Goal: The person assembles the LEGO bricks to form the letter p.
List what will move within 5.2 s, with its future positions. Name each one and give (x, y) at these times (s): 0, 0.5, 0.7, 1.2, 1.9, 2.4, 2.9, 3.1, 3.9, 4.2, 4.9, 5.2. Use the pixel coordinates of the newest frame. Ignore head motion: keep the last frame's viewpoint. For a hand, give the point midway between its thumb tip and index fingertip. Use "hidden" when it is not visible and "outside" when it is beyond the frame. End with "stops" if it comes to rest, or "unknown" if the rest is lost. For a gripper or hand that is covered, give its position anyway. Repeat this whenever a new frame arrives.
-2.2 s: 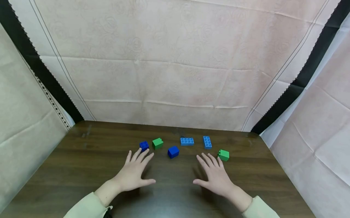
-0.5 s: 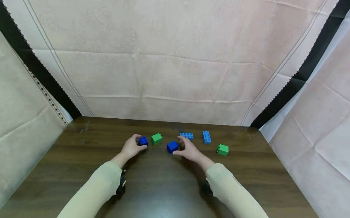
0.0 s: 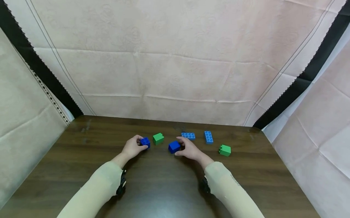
dark blue square brick: (145, 142) (146, 143) (146, 143) (146, 146) (146, 149) (148, 151) (154, 155) (157, 157) (168, 166) (169, 168) stops
dark blue square brick: (174, 147) (174, 149) (175, 148) (177, 148) (180, 149) (185, 147) (190, 147) (191, 149) (191, 151) (191, 152) (188, 157) (186, 159)
left hand: (143, 143) (144, 144) (144, 144) (144, 146) (145, 150) (146, 151) (152, 155) (156, 157) (167, 166) (169, 167) stops
right hand: (175, 145) (174, 149) (174, 148) (177, 147) (179, 147) (184, 146) (188, 146) (188, 147) (188, 150) (187, 151) (185, 156) (182, 158)

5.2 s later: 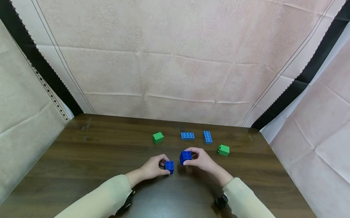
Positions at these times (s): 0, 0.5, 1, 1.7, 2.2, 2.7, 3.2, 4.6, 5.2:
dark blue square brick: (185, 157) (181, 159) (177, 161) (174, 162) (173, 162) stops
right hand: (182, 157) (177, 159) (173, 161) (170, 162) (169, 162) (168, 162) stops

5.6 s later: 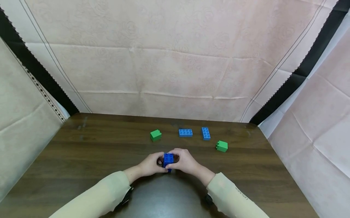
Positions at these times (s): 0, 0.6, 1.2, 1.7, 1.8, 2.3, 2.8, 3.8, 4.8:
light blue long brick: (185, 133) (185, 133) (185, 133) (185, 133) (185, 133) (185, 133) (186, 132) (182, 135) (179, 142)
right hand: (164, 162) (167, 159) (184, 141) (187, 133) (186, 133) (187, 131) (186, 133) (184, 137) (181, 142)

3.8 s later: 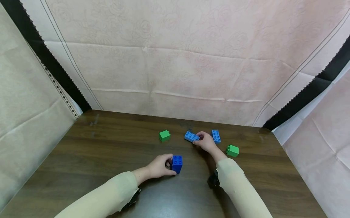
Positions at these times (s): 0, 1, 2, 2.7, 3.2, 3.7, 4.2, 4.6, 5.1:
light blue long brick: (192, 137) (188, 145) (191, 149) (188, 153) (185, 157) stops
right hand: (194, 139) (190, 144) (192, 149) (189, 153) (187, 156) (183, 159) stops

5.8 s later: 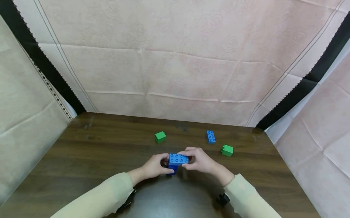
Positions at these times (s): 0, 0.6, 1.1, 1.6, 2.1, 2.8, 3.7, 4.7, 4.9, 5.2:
green square brick: (227, 151) (227, 151) (227, 151) (227, 151) (227, 151) (227, 150) (227, 150) (221, 146) (218, 146) (214, 144)
right hand: (178, 160) (178, 161) (178, 161) (188, 158) (210, 151) (225, 147) (224, 149) (221, 145) (219, 145) (214, 144)

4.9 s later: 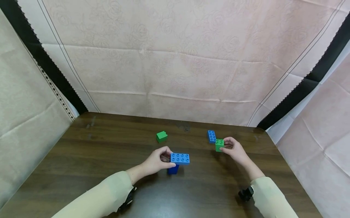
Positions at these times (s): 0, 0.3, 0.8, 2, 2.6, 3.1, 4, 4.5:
green square brick: (219, 145) (215, 144) (209, 144) (189, 147) (181, 151) (178, 153) stops
right hand: (220, 144) (215, 144) (209, 144) (188, 147) (180, 152) (177, 153) (175, 154) (174, 154)

